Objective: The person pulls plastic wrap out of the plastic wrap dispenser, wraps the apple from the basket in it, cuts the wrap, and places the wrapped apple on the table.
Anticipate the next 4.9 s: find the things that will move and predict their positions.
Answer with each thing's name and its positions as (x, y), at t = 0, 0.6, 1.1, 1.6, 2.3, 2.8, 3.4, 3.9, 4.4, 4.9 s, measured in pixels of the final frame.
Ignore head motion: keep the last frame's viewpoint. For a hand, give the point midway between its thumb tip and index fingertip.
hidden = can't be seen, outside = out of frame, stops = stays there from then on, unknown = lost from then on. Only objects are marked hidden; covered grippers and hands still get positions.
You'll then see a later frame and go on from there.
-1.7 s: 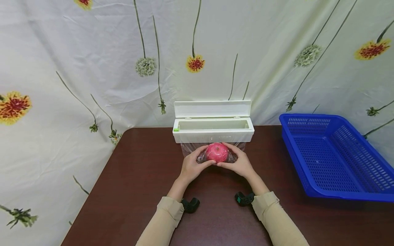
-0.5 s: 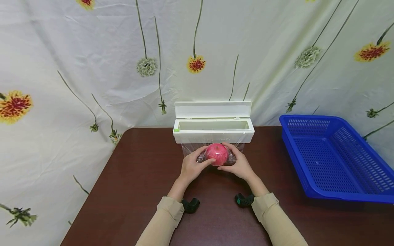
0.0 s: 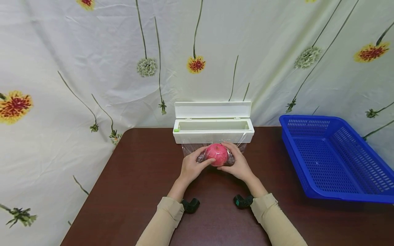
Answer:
red apple: (217, 155) (217, 155) (217, 156) (217, 154) (216, 151) (216, 149) (217, 146) (216, 143) (215, 141) (215, 140)
clear plastic wrap sheet: (215, 148) (215, 148) (215, 148) (215, 147) (215, 145) (215, 144) (215, 142) (214, 141) stops
left hand: (204, 153) (204, 154) (206, 157) (204, 154) (205, 153) (204, 149) (206, 146) (205, 144) (205, 140) (204, 139)
right hand: (211, 156) (212, 156) (212, 156) (213, 154) (212, 151) (212, 149) (213, 145) (212, 144) (210, 142) (209, 140)

